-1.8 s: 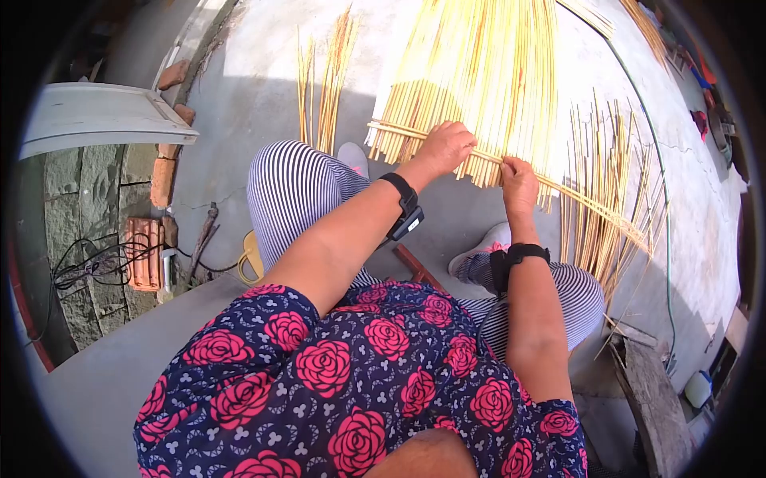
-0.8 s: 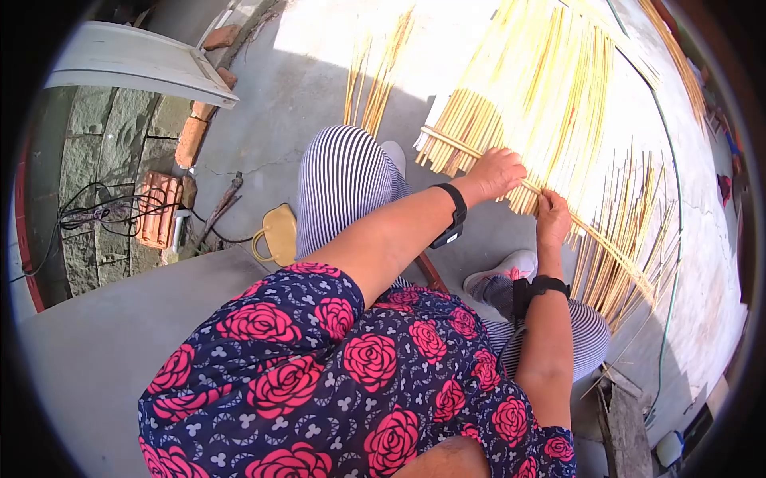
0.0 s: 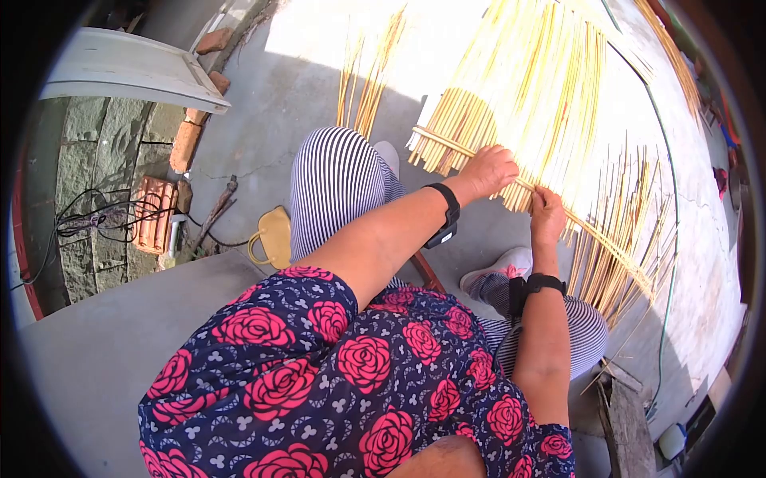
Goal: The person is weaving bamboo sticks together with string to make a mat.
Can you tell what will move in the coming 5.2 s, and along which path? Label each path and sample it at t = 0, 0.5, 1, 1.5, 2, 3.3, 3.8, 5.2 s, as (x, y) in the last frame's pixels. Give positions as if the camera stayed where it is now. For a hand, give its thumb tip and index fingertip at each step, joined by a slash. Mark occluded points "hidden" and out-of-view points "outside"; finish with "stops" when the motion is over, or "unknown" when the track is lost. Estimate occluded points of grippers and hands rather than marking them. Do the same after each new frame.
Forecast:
right hand: (535, 194)/(538, 190) (521, 204)/(521, 213) (509, 204)/(509, 204) (510, 204)/(510, 203) (510, 202)/(509, 201) (511, 201)/(510, 198) (510, 204)/(511, 197) (510, 196)/(508, 192)

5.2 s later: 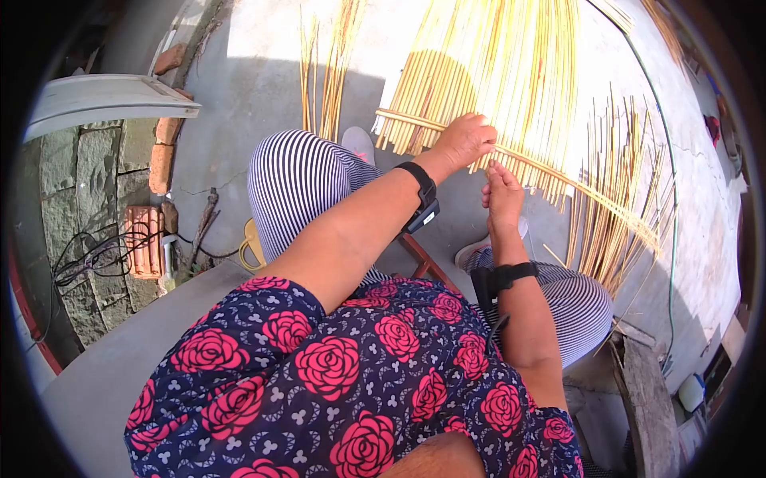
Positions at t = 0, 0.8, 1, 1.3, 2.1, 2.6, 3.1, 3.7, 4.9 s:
pair of long bamboo sticks: (515, 155) (517, 154) (521, 155) (528, 161) (553, 211) (552, 228) (557, 242) (518, 268) (537, 204)
thin string: hidden hidden hidden hidden hidden hidden (559, 240) (552, 255) (652, 328)
left hand: (489, 148)/(487, 143) (490, 147)/(488, 142) (495, 147)/(492, 139) (505, 157)/(494, 148) (532, 217)/(523, 203) (537, 231)/(525, 218) (544, 247)/(537, 234) (517, 259)/(510, 249) (512, 194)/(513, 188)
right hand: (490, 168)/(489, 163) (493, 162)/(491, 159) (497, 164)/(495, 160) (507, 174)/(505, 168) (540, 219)/(533, 218) (557, 220)/(545, 221) (566, 248)/(572, 242) (590, 245)/(590, 250) unknown

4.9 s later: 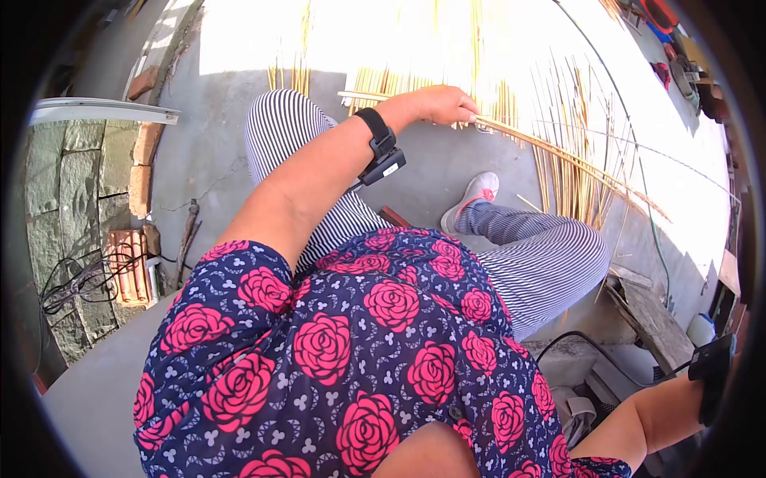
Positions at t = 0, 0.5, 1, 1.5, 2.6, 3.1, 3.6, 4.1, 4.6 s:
pair of long bamboo sticks: (497, 125) (456, 114) (474, 121) (478, 106) (461, 103) (465, 113) (471, 114) (481, 118) (477, 115)
thin string: (622, 141) (646, 211) (520, 170) (488, 122) hidden hidden hidden hidden hidden
left hand: (472, 119)/(472, 119) (426, 106)/(426, 104) (449, 116)/(447, 119) (466, 105)/(466, 106) (446, 102)/(441, 106) (439, 107)/(439, 106) (450, 109)/(451, 108) (459, 116)/(462, 111) (451, 98)/(455, 94)

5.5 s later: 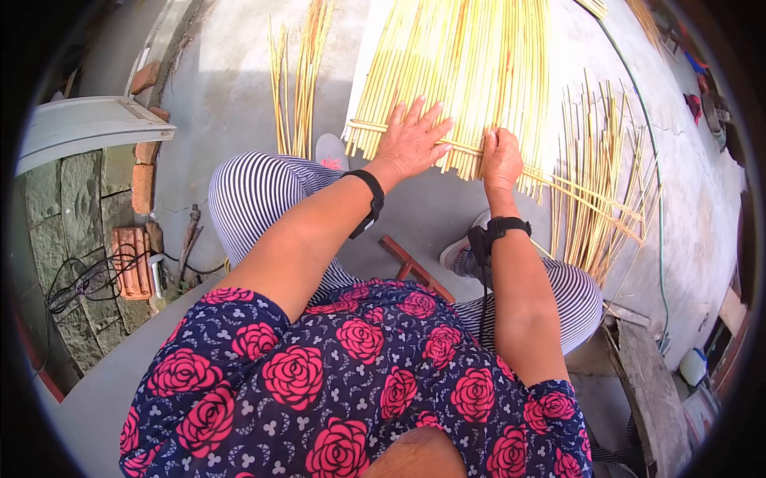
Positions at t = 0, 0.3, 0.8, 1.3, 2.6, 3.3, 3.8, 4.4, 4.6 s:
left hand: (447, 147)/(451, 121) (448, 147)/(453, 122) (449, 148)/(452, 124) (449, 152)/(460, 145) (238, 116)/(239, 118) (287, 173)/(286, 173) (285, 166)/(283, 165) (285, 164)/(285, 165) (290, 168)/(291, 167)

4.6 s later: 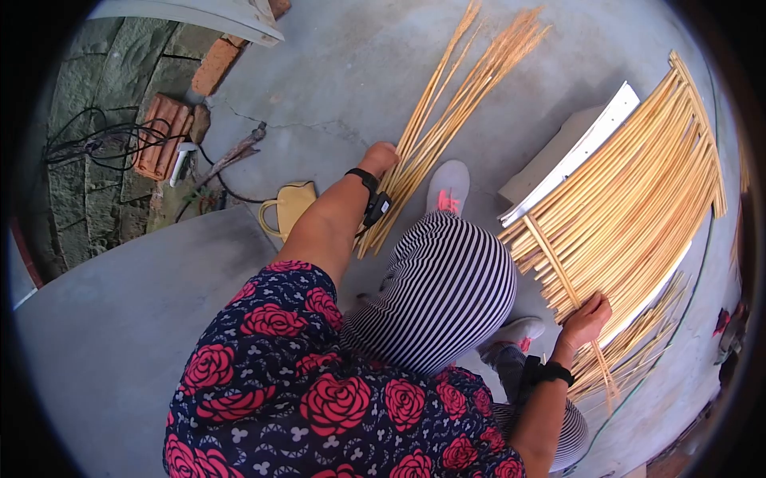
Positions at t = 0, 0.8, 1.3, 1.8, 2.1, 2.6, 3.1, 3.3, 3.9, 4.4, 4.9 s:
pair of long bamboo sticks: (420, 108) (413, 105) (410, 98) (259, 45) (231, 51) hidden (606, 261) (579, 238) (558, 219) (560, 218) (561, 208)
left hand: (396, 158)/(397, 156) (394, 153)/(391, 150) (391, 147)/(391, 140) (309, 83)/(303, 74) (319, 100)/(313, 95) unknown

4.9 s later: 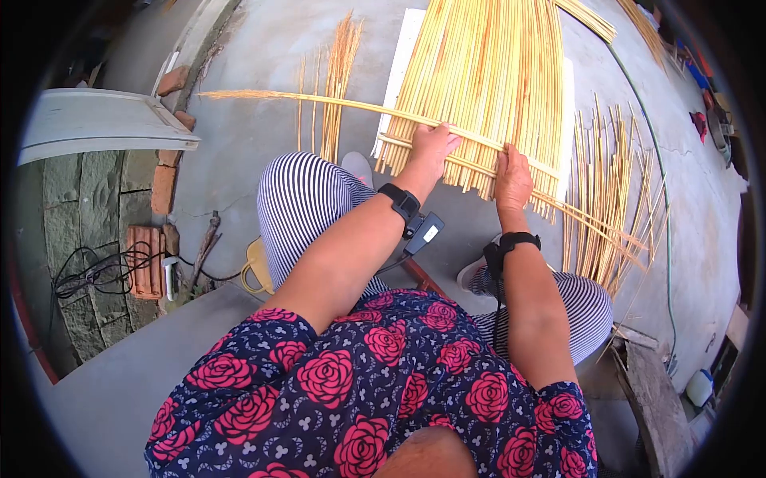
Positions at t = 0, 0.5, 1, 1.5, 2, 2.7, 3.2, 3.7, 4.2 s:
pair of long bamboo sticks: (515, 185) (514, 185) (513, 184) (512, 184) (513, 184) (501, 178) (508, 183) stops
pair of long bamboo sticks: (383, 110) (391, 114) (395, 131) (399, 132) (402, 131) (384, 127) (394, 132) (402, 135) (405, 135)
left hand: (446, 123)/(446, 120) (459, 131)/(461, 125) (468, 146)/(468, 141) (463, 150)/(467, 146) (463, 156)/(466, 153) (464, 157)/(465, 154) (464, 158)/(464, 155) (466, 160)/(465, 156) (465, 165)/(472, 156)
right hand: (502, 153)/(508, 145) (502, 152)/(507, 146) (503, 153)/(506, 150) (498, 156)/(501, 153) (490, 159)/(494, 156) stops

